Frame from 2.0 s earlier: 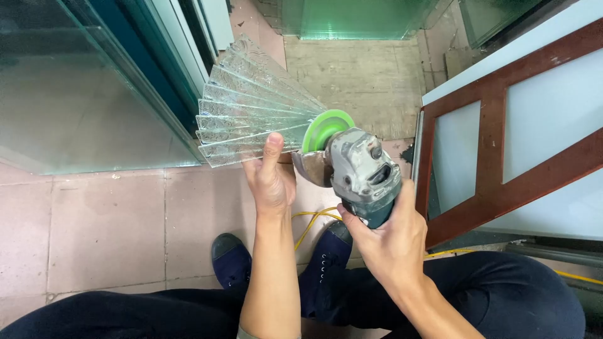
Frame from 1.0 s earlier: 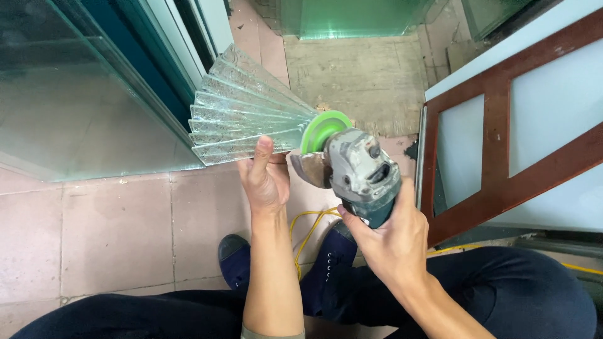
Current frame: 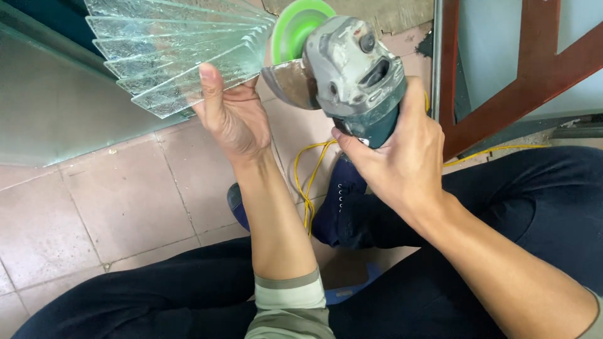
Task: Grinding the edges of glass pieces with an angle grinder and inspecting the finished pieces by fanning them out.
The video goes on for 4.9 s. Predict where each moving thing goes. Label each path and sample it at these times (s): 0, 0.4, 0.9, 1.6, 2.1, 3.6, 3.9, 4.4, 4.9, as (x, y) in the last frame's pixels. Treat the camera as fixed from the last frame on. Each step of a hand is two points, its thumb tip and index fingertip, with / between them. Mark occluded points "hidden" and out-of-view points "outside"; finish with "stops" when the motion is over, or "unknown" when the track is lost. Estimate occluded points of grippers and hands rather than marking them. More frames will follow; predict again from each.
fanned stack of glass strips: (182, 49) (183, 47) (177, 45) (257, 34) (346, 27) (327, 10) (334, 13) (342, 30) (338, 32)
angle grinder with green disc: (351, 77) (360, 70) (344, 73) (414, 122) (422, 150) (456, 155) (444, 146) (436, 151) (441, 153)
left hand: (207, 74)/(172, 47) (208, 74)/(174, 47) (199, 75)/(199, 48) (241, 52)/(255, 32) (312, 22)/(338, 24) (332, 46)/(324, 8) (339, 62)/(320, 11) (342, 73)/(324, 18) (339, 75)/(324, 16)
right hand: (341, 132)/(388, 89) (351, 126)/(397, 91) (341, 129)/(384, 75) (396, 126)/(407, 112) (435, 121)/(413, 128) (414, 180)/(472, 147) (412, 185)/(470, 159) (411, 191)/(471, 162) (417, 192)/(473, 170)

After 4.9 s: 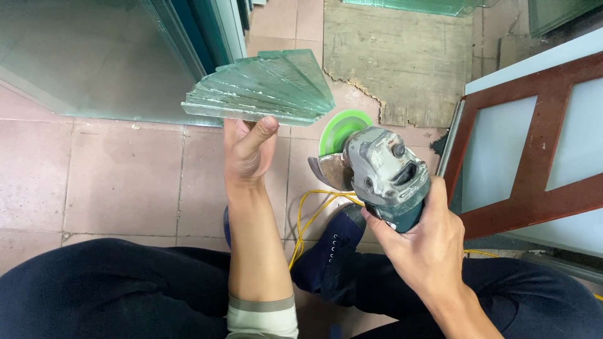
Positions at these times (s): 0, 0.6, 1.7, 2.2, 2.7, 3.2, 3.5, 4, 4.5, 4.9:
fanned stack of glass strips: (264, 89) (265, 94) (253, 96) (250, 97) (241, 98) (233, 98) (235, 101) (233, 101) (234, 100) (235, 85)
angle grinder with green disc: (383, 175) (379, 172) (371, 175) (368, 176) (372, 170) (376, 168) (373, 170) (377, 169) stops
left hand: (274, 125)/(248, 78) (275, 129)/(251, 84) (265, 131)/(242, 89) (264, 132)/(240, 92) (257, 133)/(234, 89) (250, 133)/(230, 91) (250, 136)/(231, 96) (247, 135)/(228, 95) (249, 134)/(233, 96) (256, 122)/(230, 82)
right hand: (372, 216)/(413, 184) (369, 214)/(411, 180) (366, 217)/(405, 172) (363, 217)/(398, 181) (364, 214)/(403, 172) (366, 211)/(404, 173) (365, 214)/(400, 174) (368, 214)/(404, 173) (368, 212)/(406, 171) (367, 212)/(406, 169)

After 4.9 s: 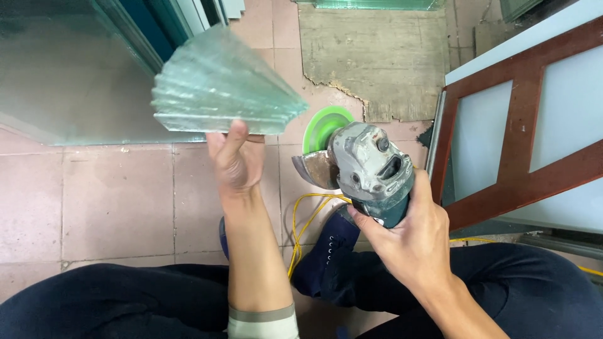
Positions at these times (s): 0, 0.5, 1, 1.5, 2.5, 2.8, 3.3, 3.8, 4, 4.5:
fanned stack of glass strips: (224, 88) (251, 82) (244, 80) (245, 81) (265, 94) (269, 97) (273, 96) (260, 80) (246, 80) (253, 104)
angle grinder with green disc: (367, 169) (359, 171) (358, 171) (362, 171) (399, 201) (377, 208) (367, 204) (371, 199) (386, 184) (364, 181)
left hand: (245, 125)/(219, 84) (271, 123)/(236, 83) (264, 122)/(232, 81) (263, 122)/(229, 81) (247, 100)/(256, 96) (248, 92)/(258, 98) (242, 96)/(261, 96) (251, 93)/(260, 85) (250, 107)/(244, 78) (275, 139)/(271, 121)
right hand: (356, 215)/(395, 171) (354, 215)/(390, 167) (353, 215)/(389, 170) (355, 213)/(394, 167) (399, 181)/(380, 189) (379, 179)/(361, 195) (373, 177)/(350, 184) (375, 180)/(361, 182) (370, 198)/(389, 172) (356, 221)/(397, 188)

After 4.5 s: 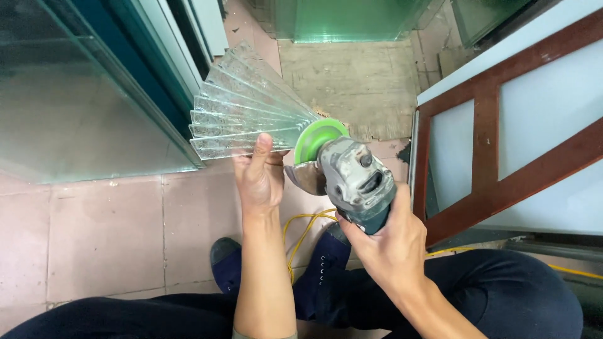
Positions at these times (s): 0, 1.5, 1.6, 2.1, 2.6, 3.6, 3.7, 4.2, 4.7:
fanned stack of glass strips: (245, 106) (246, 126) (243, 126) (259, 113) (296, 124) (305, 121) (309, 121) (332, 138) (338, 149)
angle grinder with green disc: (351, 181) (364, 177) (362, 176) (379, 203) (375, 211) (375, 201) (377, 200) (389, 214) (393, 229)
left hand: (266, 140)/(262, 123) (269, 154)/(252, 123) (266, 153)/(248, 127) (253, 126)/(258, 112) (276, 120)/(288, 119) (274, 119)/(291, 119) (273, 118)/(296, 115) (292, 122)/(318, 120) (306, 133)/(327, 120)
right hand: (343, 219)/(381, 188) (356, 220)/(395, 176) (355, 217)/(391, 180) (367, 203)/(371, 189) (399, 174)/(358, 183) (397, 167)/(359, 177) (403, 166)/(361, 176) (417, 173)/(377, 180) (412, 188)/(384, 186)

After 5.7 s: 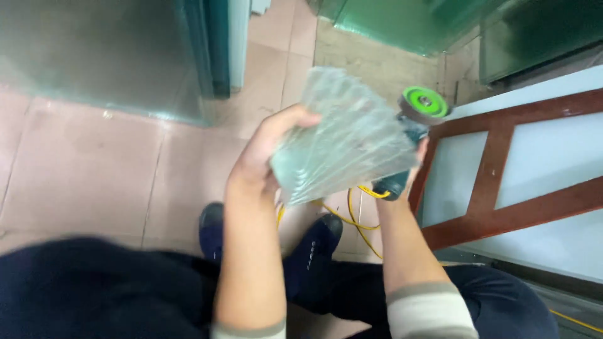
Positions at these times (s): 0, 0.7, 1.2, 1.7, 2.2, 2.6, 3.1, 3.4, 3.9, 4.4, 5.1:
fanned stack of glass strips: (339, 134) (338, 139) (345, 121) (353, 131) (362, 145) (356, 153) (363, 161) (352, 153) (375, 157) (391, 144) (415, 135)
angle grinder with green disc: (410, 139) (420, 97) (398, 130) (402, 145) (393, 206) stops
left hand: (307, 121)/(317, 118) (303, 123)/(318, 129) (305, 108)/(325, 121) (300, 123)/(333, 111) (299, 129)/(343, 114) (301, 133)/(352, 114) (319, 155)/(352, 122) (330, 162)/(354, 122) (332, 130)/(364, 138) (349, 125)/(396, 152) (364, 167)/(385, 124)
right hand: (419, 149)/(395, 137) (430, 125)/(402, 115) (374, 137)/(383, 157) (386, 153)/(395, 168) (408, 143)/(418, 152) (436, 137)/(421, 143) (402, 220)/(376, 214) (373, 213)/(347, 207) (405, 210)/(358, 207) (419, 164)/(392, 168) (436, 149)/(421, 157)

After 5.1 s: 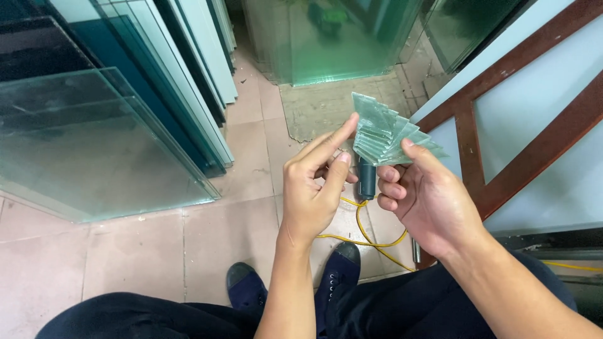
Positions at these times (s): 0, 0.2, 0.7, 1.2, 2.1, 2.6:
fanned stack of glass strips: (388, 133) (388, 132) (387, 122) (401, 103) (383, 114) (375, 127)
left hand: (346, 161)/(355, 121) (356, 168)/(356, 127) (304, 145)/(315, 135) (352, 168)/(329, 138) (310, 156)/(323, 162) (313, 152)/(320, 126)
right hand: (408, 142)/(397, 151) (407, 141)/(398, 151) (393, 138)/(376, 162) (389, 144)/(382, 179) (380, 158)/(375, 193) (375, 168)/(368, 194)

